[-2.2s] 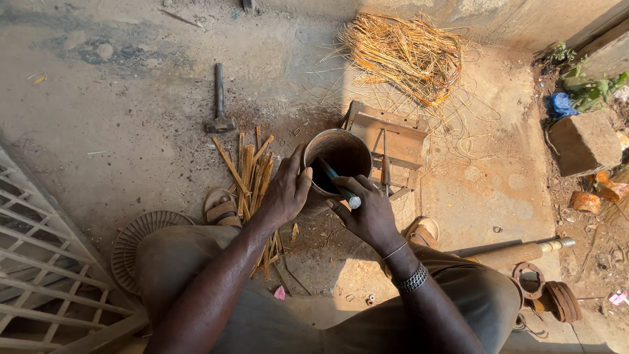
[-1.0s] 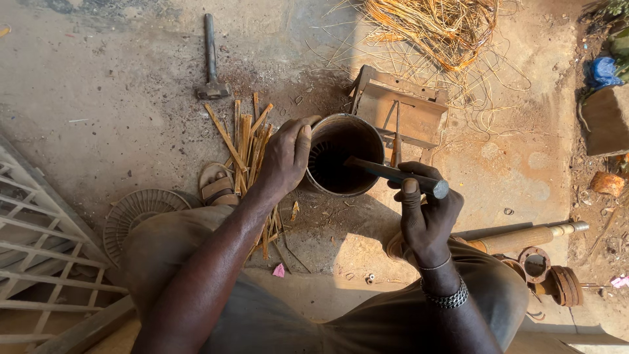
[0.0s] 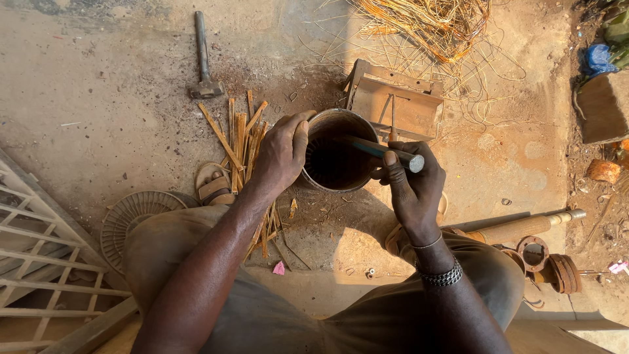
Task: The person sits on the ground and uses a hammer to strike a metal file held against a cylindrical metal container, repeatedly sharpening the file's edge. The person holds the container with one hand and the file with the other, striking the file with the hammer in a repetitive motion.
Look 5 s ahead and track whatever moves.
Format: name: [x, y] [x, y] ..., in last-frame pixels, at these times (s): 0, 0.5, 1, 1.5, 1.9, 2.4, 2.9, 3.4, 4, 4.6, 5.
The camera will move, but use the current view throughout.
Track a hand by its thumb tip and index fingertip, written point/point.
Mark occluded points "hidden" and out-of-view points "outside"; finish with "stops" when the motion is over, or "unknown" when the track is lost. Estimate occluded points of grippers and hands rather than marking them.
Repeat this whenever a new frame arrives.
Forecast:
blue metal chisel: [379, 151] [340, 135] [347, 146] [347, 136] [356, 131] [365, 128] [397, 134] [395, 131] [390, 131] [313, 147] [330, 129]
rusty metal cylinder: [338, 150] [330, 156] [335, 151] [338, 149] [343, 147] [345, 145] [349, 142] [349, 141] [349, 142] [292, 120] [323, 117]
left hand: [304, 124]/[310, 114] [302, 125]/[309, 114] [304, 123]/[311, 113] [309, 121]/[314, 109] [313, 119]/[317, 108] [314, 116]/[321, 106] [315, 114]/[320, 105] [315, 116]/[320, 106] [311, 122]/[316, 112] [331, 104]/[326, 106] [295, 100]/[299, 95]
right hand: [389, 154]/[391, 153] [335, 134]/[347, 127] [345, 156]/[357, 139] [341, 141]/[349, 128] [350, 138]/[362, 124] [362, 135]/[375, 124] [373, 129]/[386, 123] [381, 124]/[394, 121] [361, 138]/[378, 135] [314, 157]/[312, 131] [343, 117]/[351, 97]

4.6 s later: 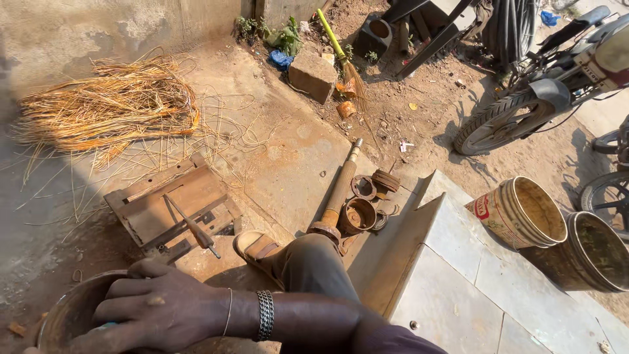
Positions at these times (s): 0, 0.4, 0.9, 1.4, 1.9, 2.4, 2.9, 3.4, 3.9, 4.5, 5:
blue metal chisel: [108, 326] [112, 291] [117, 252] [123, 256] [108, 258] [105, 248] [122, 270] [130, 271] [123, 263] [150, 262] [143, 278]
rusty metal cylinder: [79, 313] [117, 271] [122, 248] [122, 245] [120, 246] [122, 246] [125, 244] [125, 243] [129, 243] [133, 249] [133, 254]
left hand: [106, 258]/[108, 261] [61, 292]/[67, 280] [63, 263]/[70, 249] [64, 260]/[75, 246] [62, 262]/[73, 248] [65, 263]/[75, 247] [67, 259]/[76, 245] [70, 256]/[78, 243] [73, 255]/[78, 242] [78, 259]/[82, 247] [76, 262]/[81, 252]
right hand: [123, 330]/[86, 318] [118, 265]/[104, 245] [112, 250]/[111, 226] [128, 265]/[121, 244] [108, 253]/[117, 236] [98, 259]/[102, 247] [136, 282]/[132, 268] [145, 281]/[144, 272] [152, 271]/[145, 268] [172, 271]/[171, 260] [154, 281]/[162, 270]

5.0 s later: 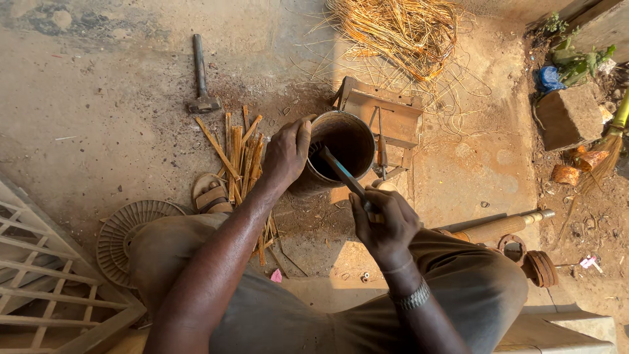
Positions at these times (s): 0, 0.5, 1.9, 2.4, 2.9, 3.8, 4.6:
blue metal chisel: [349, 182] [352, 183] [358, 184] [350, 171] [357, 180] [357, 184] [348, 168]
left hand: [308, 123]/[311, 118] [316, 133]/[310, 115] stops
right hand: [352, 191]/[367, 191] [359, 202]/[368, 198] [364, 200]/[370, 191] [362, 199]/[366, 189] [368, 202]/[373, 193] [366, 213]/[370, 200] [357, 194]/[357, 185]

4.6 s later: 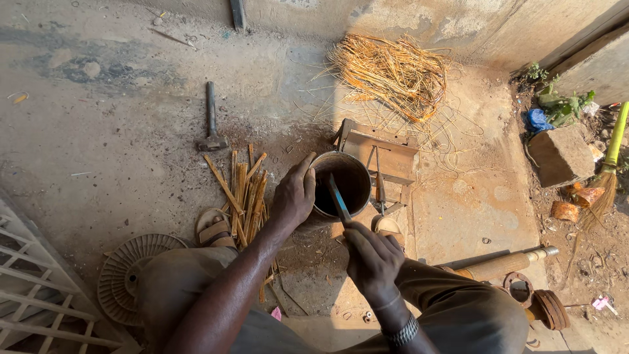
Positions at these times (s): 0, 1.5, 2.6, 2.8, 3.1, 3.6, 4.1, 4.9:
blue metal chisel: [340, 204] [345, 200] [347, 205] [358, 219] [354, 212] [359, 216] [361, 210] [350, 206]
right hand: [349, 228]/[349, 219] [357, 218]/[363, 207] [351, 223]/[360, 219] [365, 236]/[377, 232] [364, 236]/[373, 232] [369, 236]/[377, 231] [371, 227]/[379, 222] [361, 216]/[369, 218]

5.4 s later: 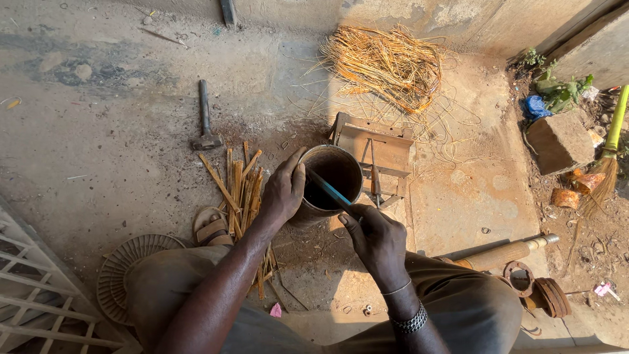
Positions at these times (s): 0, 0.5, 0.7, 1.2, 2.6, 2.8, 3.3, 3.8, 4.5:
blue metal chisel: [335, 195] [337, 197] [345, 202] [334, 191] [338, 194] [347, 202] [341, 195] [338, 188] [346, 202]
right hand: [342, 217]/[351, 206] [352, 220]/[357, 209] [356, 214]/[363, 209] [347, 209]/[354, 207] [347, 209]/[353, 205] [360, 218]/[366, 216] [355, 210]/[361, 209] [350, 199]/[355, 200] [364, 219]/[367, 215]

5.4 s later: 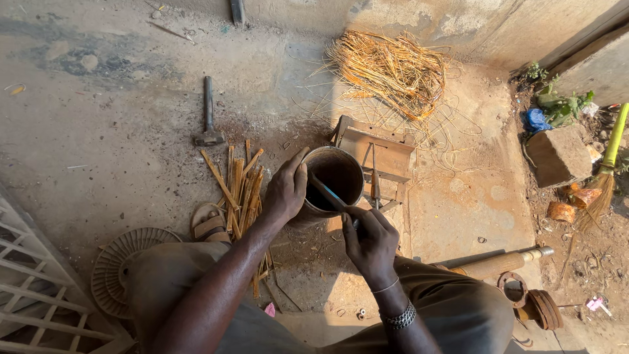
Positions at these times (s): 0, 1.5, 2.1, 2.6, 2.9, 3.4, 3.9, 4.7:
blue metal chisel: [333, 199] [334, 195] [440, 258] [425, 233] [470, 239] [432, 188] [455, 188] [451, 254]
rusty metal cylinder: [329, 183] [331, 182] [320, 192] [317, 181] stops
thin file with wooden handle: [374, 179] [374, 179] [374, 179] [374, 179] [374, 179] [377, 165] [408, 167] [355, 163]
left hand: [303, 166]/[303, 149] [304, 165]/[304, 148] [297, 171]/[295, 152] [344, 261]/[358, 264] [368, 228]/[390, 206] [379, 181]/[392, 170] [427, 191]/[434, 181] [377, 189]/[391, 185]
right hand: [347, 216]/[349, 210] [340, 211]/[342, 206] [523, 308]/[502, 295] [404, 262]/[397, 261] [452, 247]/[450, 245] [417, 198]/[413, 200] [439, 195]/[436, 198] [426, 281]/[416, 264]

